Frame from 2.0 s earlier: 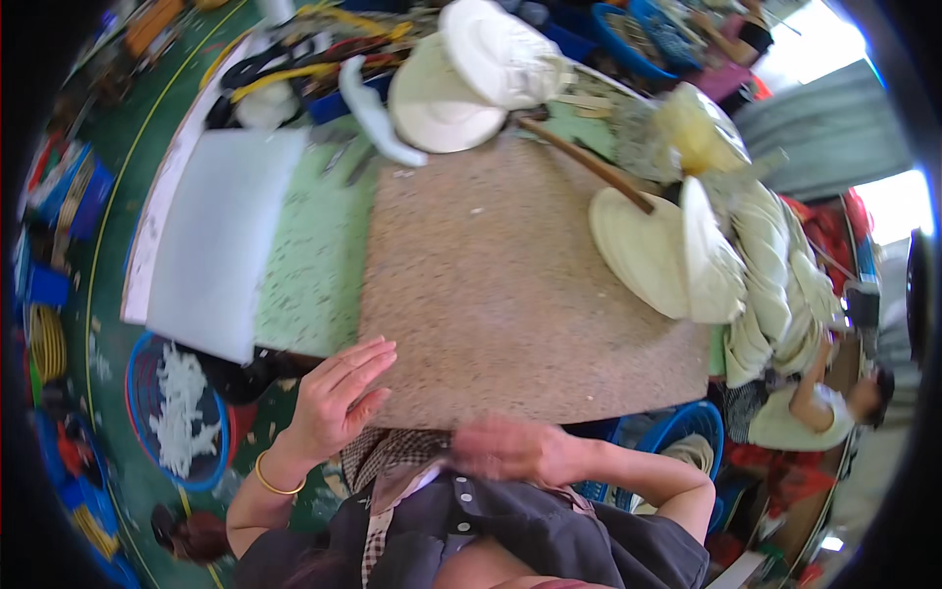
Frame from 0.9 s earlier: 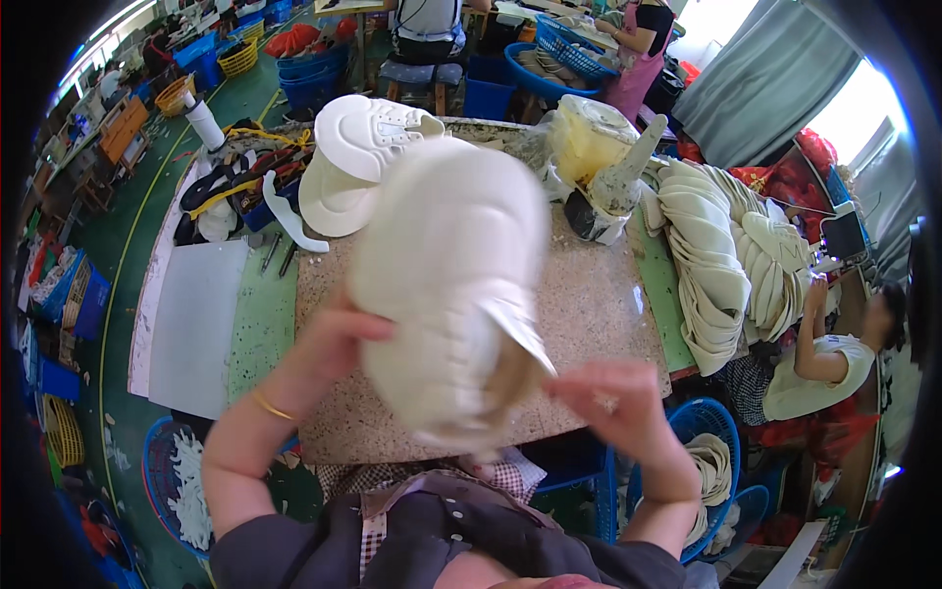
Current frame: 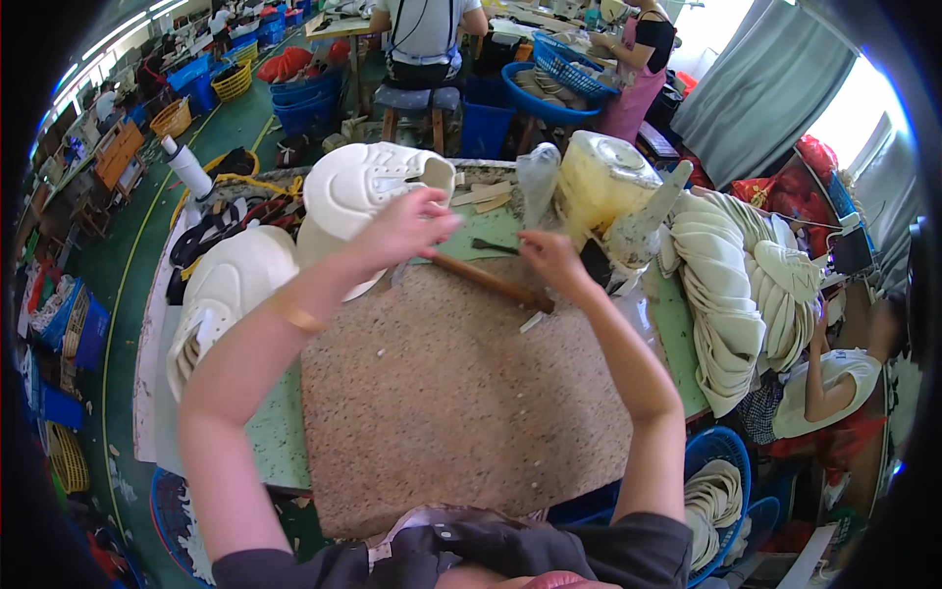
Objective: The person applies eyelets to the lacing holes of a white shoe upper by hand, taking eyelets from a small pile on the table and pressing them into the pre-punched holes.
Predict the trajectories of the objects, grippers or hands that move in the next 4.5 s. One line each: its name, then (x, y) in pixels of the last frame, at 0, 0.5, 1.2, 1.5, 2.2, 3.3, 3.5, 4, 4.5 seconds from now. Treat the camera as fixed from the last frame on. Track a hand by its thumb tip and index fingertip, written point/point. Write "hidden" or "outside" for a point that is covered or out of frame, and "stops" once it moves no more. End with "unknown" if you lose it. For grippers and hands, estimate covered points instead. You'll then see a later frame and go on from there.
stack of white shoe uppers: (228, 294) (228, 294) (228, 294) (228, 294) (228, 294) (249, 298) (246, 313) stops
white shoe upper: hidden hidden hidden hidden hidden (219, 300) (218, 300) (303, 344) (342, 373)
clear plastic bag of eyelets: (539, 191) (545, 204) (527, 200) (521, 206) (525, 228) (548, 260) stops
yellowish plastic jug: (606, 184) (616, 190) (624, 196) stops
left hand: (461, 218)/(448, 203) (529, 152)/(531, 158) (513, 139)/(528, 145) (511, 166)/(503, 143) (522, 501)/(550, 478) (234, 360)/(199, 321) (216, 347)/(180, 316) (247, 412)/(219, 371) (298, 399)/(277, 358)
right hand: (526, 246)/(520, 236) (604, 170)/(604, 154) (535, 227)/(530, 224) (505, 226)/(504, 210) (540, 183)/(536, 201) (531, 327)/(539, 326) (531, 350)/(534, 337) (560, 346)/(551, 324) (579, 334)/(574, 320)

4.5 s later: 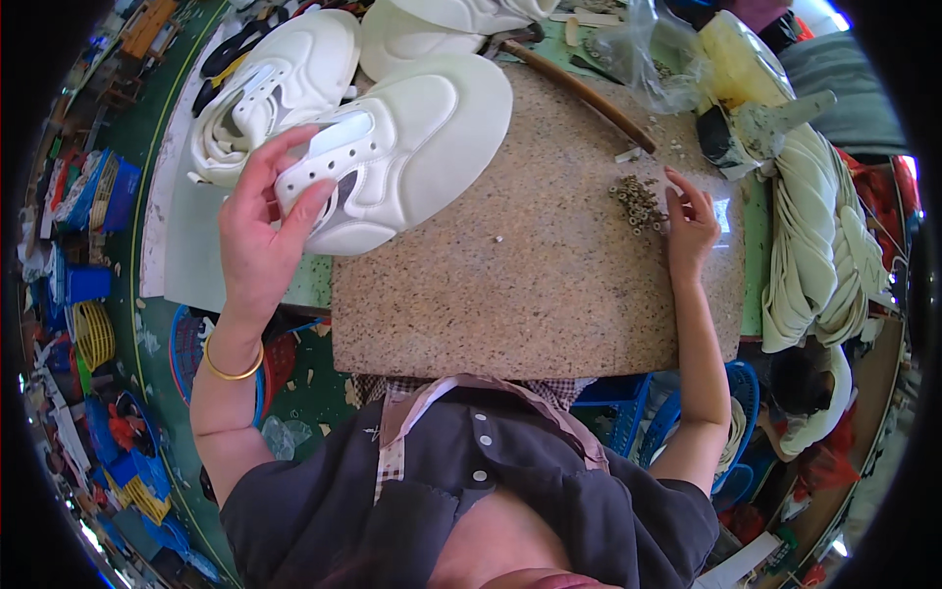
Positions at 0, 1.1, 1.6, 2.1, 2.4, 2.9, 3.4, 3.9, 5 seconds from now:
white shoe upper: (395, 152) (483, 254) (473, 261) (492, 265) (503, 264) (500, 266) (490, 270) (483, 277) (503, 267)
left hand: (329, 182)/(311, 130) (487, 302)/(487, 265) (470, 304)/(468, 280) (500, 308)/(497, 281) (521, 312)/(519, 289) (521, 306)/(506, 298) (493, 324)/(509, 289) (495, 320)/(500, 298) (506, 317)/(505, 286)
right hand: (668, 191)/(668, 173) (645, 262)/(650, 247) (651, 255)/(658, 240) (645, 251)/(650, 243) (576, 293)/(578, 278) (559, 300)/(560, 283) (569, 289)/(571, 276) (575, 280)/(575, 263) (584, 286)/(583, 275)

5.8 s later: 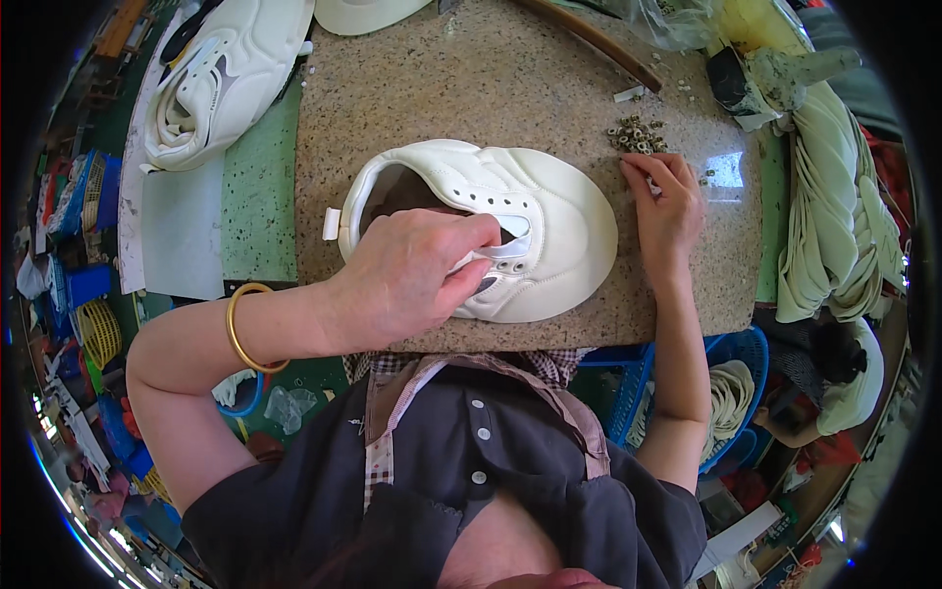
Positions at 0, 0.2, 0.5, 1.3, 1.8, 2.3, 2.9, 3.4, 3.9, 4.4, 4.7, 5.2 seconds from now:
white shoe upper: (481, 230) (470, 234) (470, 232) (497, 238) (488, 243) (462, 238) (478, 251) (489, 243) (498, 246) (484, 255) (499, 258) (516, 252)
left hand: (482, 271)/(483, 247) (460, 281)/(461, 254) (463, 303)/(462, 263) (461, 272)/(473, 260) (473, 275)/(469, 255) (427, 294)/(429, 259) (429, 289)/(434, 278) (476, 271)/(468, 242) (530, 269)/(531, 234) (522, 290)/(529, 254) (540, 274)/(546, 227) (551, 292)/(568, 229)
right hand: (642, 171)/(639, 156) (610, 213)/(615, 201) (496, 288)/(495, 270) (686, 205)/(691, 195) (572, 269)/(578, 258) (508, 281)/(507, 263) (595, 380)/(594, 385) (704, 329)/(715, 333) (650, 231)/(654, 222) (538, 282)/(540, 268) (581, 265)/(582, 246) (586, 262)/(587, 247)

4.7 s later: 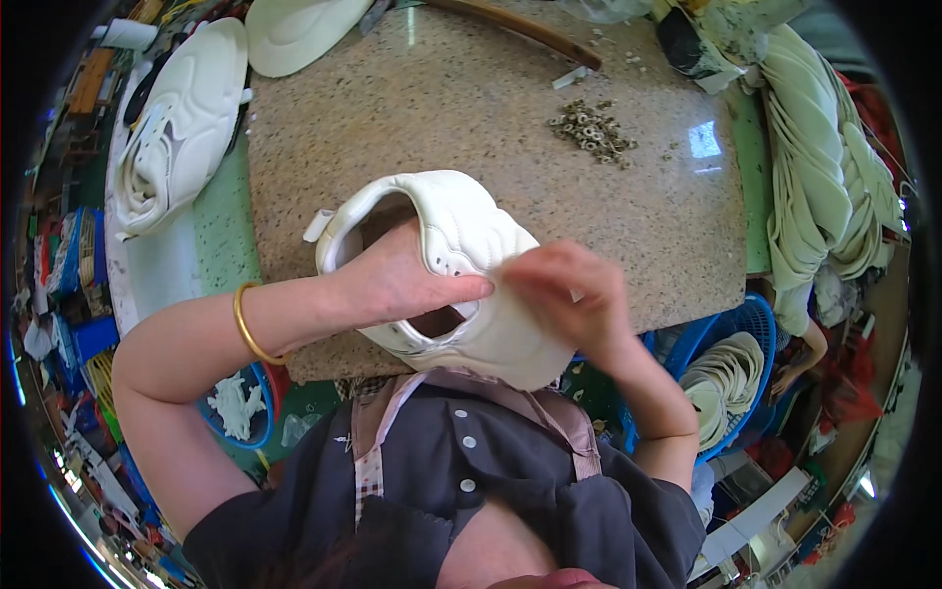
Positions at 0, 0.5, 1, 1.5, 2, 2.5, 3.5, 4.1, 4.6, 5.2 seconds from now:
white shoe upper: (449, 277) (465, 267) (467, 275) (465, 270) (470, 272) (476, 266) (476, 270) (460, 277) (395, 269) outside
left hand: (490, 288)/(496, 237) (504, 305)/(518, 235) (495, 291)/(499, 253) (503, 307)/(503, 263) (497, 306)/(493, 286) (486, 293)/(494, 266) (491, 269)/(474, 267) (494, 253)/(479, 262) (309, 229)/(366, 201) (172, 177)/(128, 141)
right hand: (542, 269)/(538, 249) (544, 266)/(540, 251) (672, 164)/(677, 148) (517, 273)/(514, 257) (513, 288)/(507, 270) (613, 219)/(612, 202) (589, 217)/(585, 197) (567, 228)/(555, 200) (371, 204)/(371, 128) outside

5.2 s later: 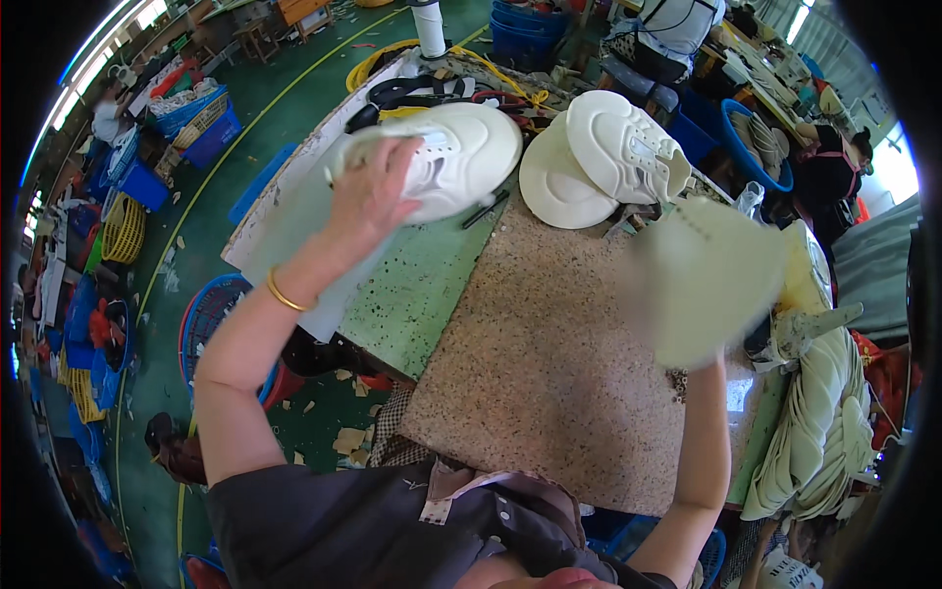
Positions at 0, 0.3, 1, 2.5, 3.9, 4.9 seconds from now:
stack of white shoe uppers: (430, 162) (342, 129) (338, 140) stops
white shoe upper: (714, 280) (641, 171) (621, 157) hidden hidden hidden
white shoe upper: hidden hidden (503, 307) (564, 392) stops
left hand: (410, 199)/(413, 137) (313, 167)/(309, 132) (443, 324)/(441, 308) (554, 421)/(560, 407) (553, 431)/(559, 415) (557, 445)/(562, 421)
right hand: (708, 268)/(715, 253) (685, 213)/(686, 210) (651, 243)/(653, 226) (672, 377)/(677, 368) (671, 404)/(674, 394) (562, 438)/(573, 427)

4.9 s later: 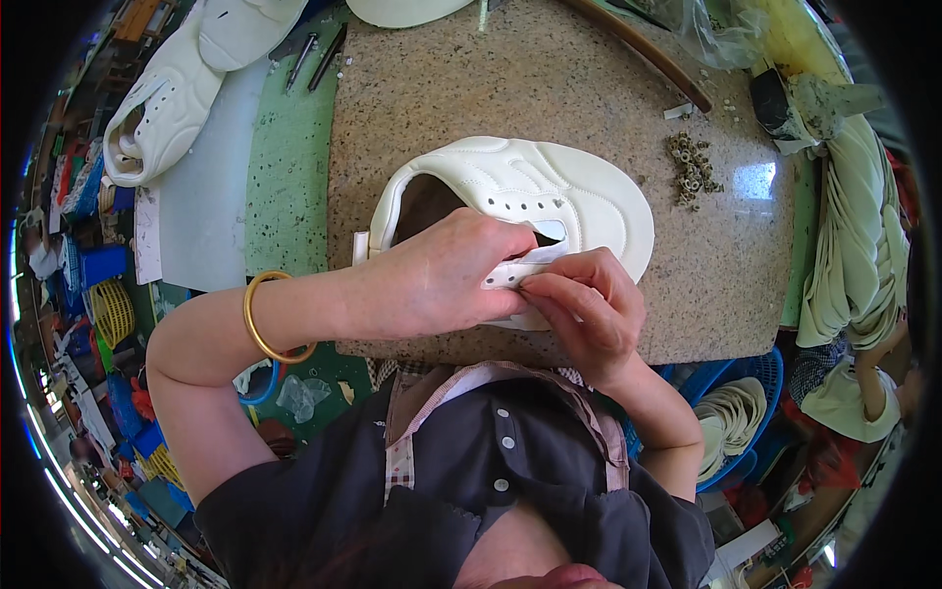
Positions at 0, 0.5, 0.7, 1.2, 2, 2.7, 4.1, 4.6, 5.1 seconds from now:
white shoe upper: (512, 225) (493, 240) (501, 236) (508, 235) (510, 240) (477, 258) (504, 277) stops
left hand: (524, 310)/(523, 272) (504, 284)/(508, 270) (473, 287)/(482, 257) (494, 321)/(496, 277) (475, 321)/(473, 277) (426, 313)/(426, 274) (541, 307)/(544, 267) (552, 312)/(553, 264) (544, 311)/(550, 258)
right hand: (533, 295)/(539, 278) (621, 241)/(620, 221) (662, 182)/(663, 167) (512, 302)/(514, 281) (551, 294)/(554, 279) (674, 187)/(676, 179) (582, 301)/(583, 287) (603, 283)/(616, 264) (568, 312)/(571, 294)

